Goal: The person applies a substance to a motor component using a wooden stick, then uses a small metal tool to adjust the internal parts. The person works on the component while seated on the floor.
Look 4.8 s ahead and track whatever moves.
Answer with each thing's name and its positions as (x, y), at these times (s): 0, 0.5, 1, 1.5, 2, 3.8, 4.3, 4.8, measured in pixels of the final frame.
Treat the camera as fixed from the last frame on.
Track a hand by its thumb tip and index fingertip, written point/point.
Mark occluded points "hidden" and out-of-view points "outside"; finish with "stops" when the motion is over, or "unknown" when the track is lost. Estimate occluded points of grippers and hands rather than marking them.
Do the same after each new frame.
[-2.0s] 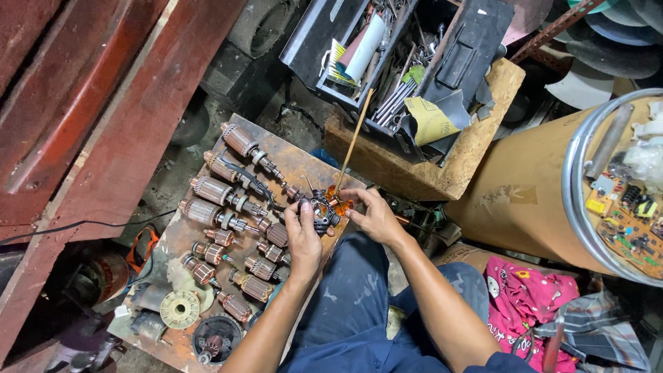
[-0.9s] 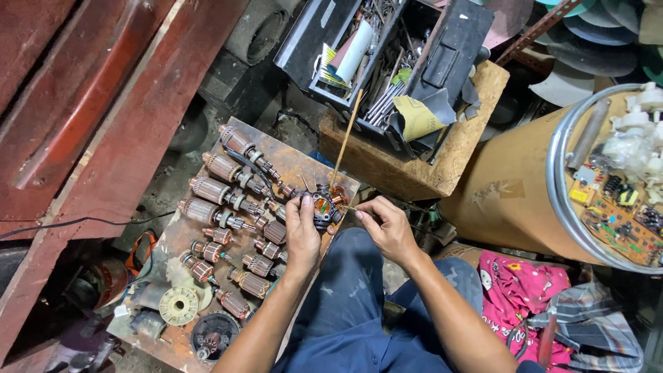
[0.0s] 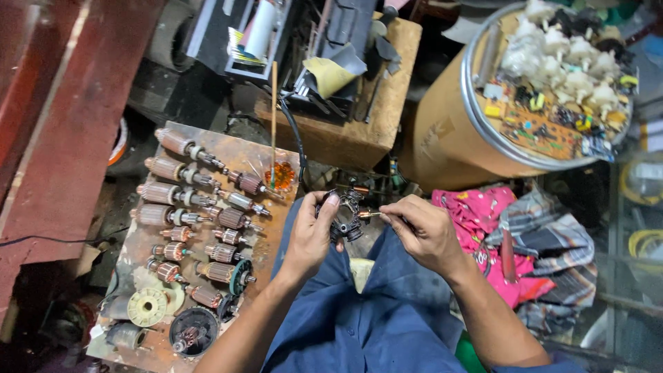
black motor stator with copper coil and cable: (345, 216) (353, 224) (349, 228) (346, 218) (346, 211) hidden hidden hidden
small thin metal rod: (372, 214) (386, 225) (378, 221) (368, 209) (369, 191) hidden hidden (319, 330)
right hand: (387, 213)/(381, 212) (400, 225)/(395, 223) (397, 211)/(388, 195) (470, 235)/(468, 235) (432, 191)/(433, 175) (363, 214)/(365, 214) (349, 213)/(350, 198) (342, 218)/(339, 206)

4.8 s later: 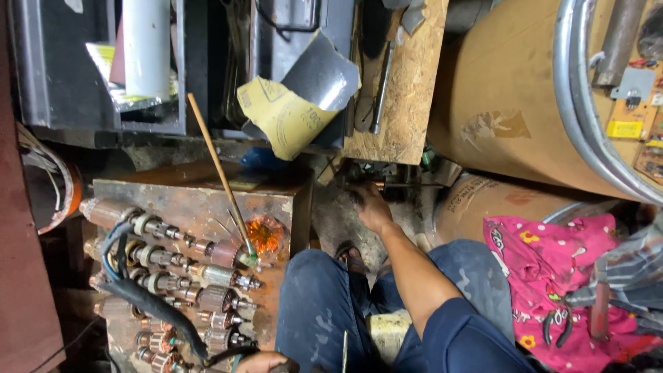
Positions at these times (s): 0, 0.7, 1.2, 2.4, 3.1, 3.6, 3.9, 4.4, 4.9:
black motor stator with copper coil and cable: hidden (301, 365) (303, 366) outside outside outside outside outside outside
small thin metal rod: (345, 350) (348, 345) (347, 348) (353, 358) outside outside outside outside outside
left hand: outside outside/(284, 371) outside/(283, 372) outside/(288, 352) outside outside outside outside outside
right hand: (357, 205)/(351, 187) (358, 216)/(359, 223) (348, 212)/(347, 219) (394, 227)/(393, 222) (464, 339)/(458, 330) outside outside outside outside

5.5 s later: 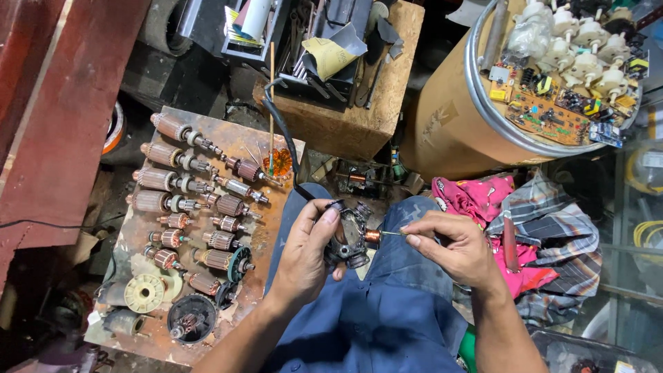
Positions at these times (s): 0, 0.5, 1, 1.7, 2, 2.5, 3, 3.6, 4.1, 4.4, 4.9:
black motor stator with copper coil and cable: (349, 234) (344, 222) (346, 222) (355, 230) (358, 233) (360, 243) (354, 229) (368, 235) (433, 213) (447, 211) (453, 215)
small thin metal rod: (395, 234) (391, 234) (389, 233) (392, 238) (395, 239) (396, 229) (392, 241) (395, 217) (457, 202) (466, 211) hidden
left hand: (329, 213)/(341, 211) (326, 203)/(335, 200) (328, 203)/(337, 200) (344, 221)/(343, 207) (349, 223)/(347, 210) (345, 221)/(352, 213) (341, 216)/(344, 208) (352, 212)/(362, 215) (427, 189)/(427, 192) (446, 192)/(445, 194) (453, 198)/(450, 203)
right hand: (413, 242)/(406, 234) (401, 243)/(394, 240) (401, 241)/(393, 238) (414, 251)/(411, 237) (418, 251)/(413, 237) (418, 224)/(415, 228) (413, 247)/(409, 251) (428, 202)/(415, 175) (458, 220)/(457, 221) (485, 220)/(483, 219) (485, 226)/(480, 218)

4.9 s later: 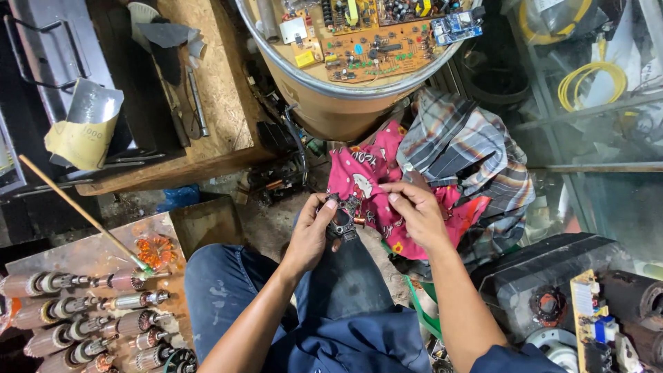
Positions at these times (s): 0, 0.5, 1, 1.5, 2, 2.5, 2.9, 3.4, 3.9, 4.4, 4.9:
black motor stator with copper coil and cable: (343, 217) (345, 218) (342, 213) (340, 214) (336, 215) (332, 217) (324, 219) (269, 243) (200, 317) (204, 346) (214, 356)
pink patterned cloth: (385, 186) (389, 186) (390, 186) (390, 185) (390, 184) (390, 186) (392, 185) (398, 212) stops
left hand: (332, 200)/(337, 201) (335, 200)/(338, 204) (331, 200)/(334, 203) (326, 198)/(331, 201) (323, 196)/(328, 200) (319, 198)/(324, 201) (310, 200)/(316, 202) (247, 226)/(259, 225) (164, 303)/(184, 293) (169, 334)/(187, 324) (182, 343)/(199, 333)
right hand: (391, 200)/(383, 192) (373, 218)/(363, 190) (363, 217)/(369, 200) (368, 210)/(368, 201) (373, 204)/(364, 187) (379, 214)/(376, 192) (353, 213)/(350, 209) (345, 207)/(338, 187) (368, 199)/(378, 205) (377, 224)/(372, 192) (382, 217)/(384, 214)

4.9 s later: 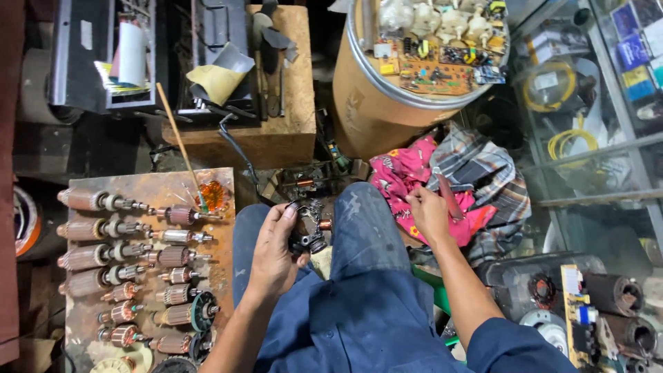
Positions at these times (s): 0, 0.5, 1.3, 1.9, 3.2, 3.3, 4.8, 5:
black motor stator with copper coil and cable: (307, 226) (332, 230) (296, 226) (274, 226) (261, 230) (263, 230) (267, 216) (295, 227)
left hand: (291, 207)/(297, 209) (316, 210)/(322, 211) (270, 207)/(281, 206) (248, 207)/(260, 206) (235, 211)/(249, 212) (238, 210)/(251, 212) (258, 196)/(265, 196) (277, 212)/(283, 209)
right hand: (407, 200)/(409, 199) (407, 207)/(405, 184) (316, 222)/(309, 199) (328, 222)/(319, 199) (352, 174)/(352, 172) (357, 168)/(357, 165) (358, 196)/(358, 198) (336, 126)/(336, 125)

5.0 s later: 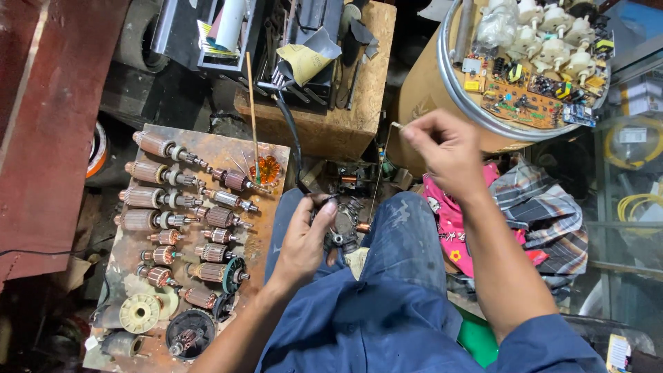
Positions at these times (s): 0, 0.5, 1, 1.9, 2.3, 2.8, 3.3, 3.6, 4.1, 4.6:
black motor stator with copper coil and cable: (342, 223) (321, 188) (352, 222) (337, 210) (339, 213) (333, 210) (338, 211) (332, 204) (341, 214) (349, 222)
small thin metal rod: (398, 126) (369, 276) (399, 139) (396, 188) (396, 209) (395, 237) (385, 255) (379, 266) (385, 230) (389, 199)
left hand: (330, 204)/(333, 202) (303, 172)/(308, 171) (340, 203)/(343, 202) (320, 198)/(325, 193) (318, 192)/(327, 187) (319, 195)/(325, 191) (310, 192)/(320, 188) (317, 194)/(317, 184) (321, 197)/(329, 192) (331, 205)/(334, 200)
right hand: (408, 133)/(408, 132) (381, 276)/(380, 281) (406, 148)/(408, 150) (405, 195)/(407, 195) (372, 215)/(374, 217) (409, 241)/(407, 245) (372, 235)/(373, 238) (393, 269)/(391, 269) (373, 218)/(375, 218) (402, 205)/(403, 207)

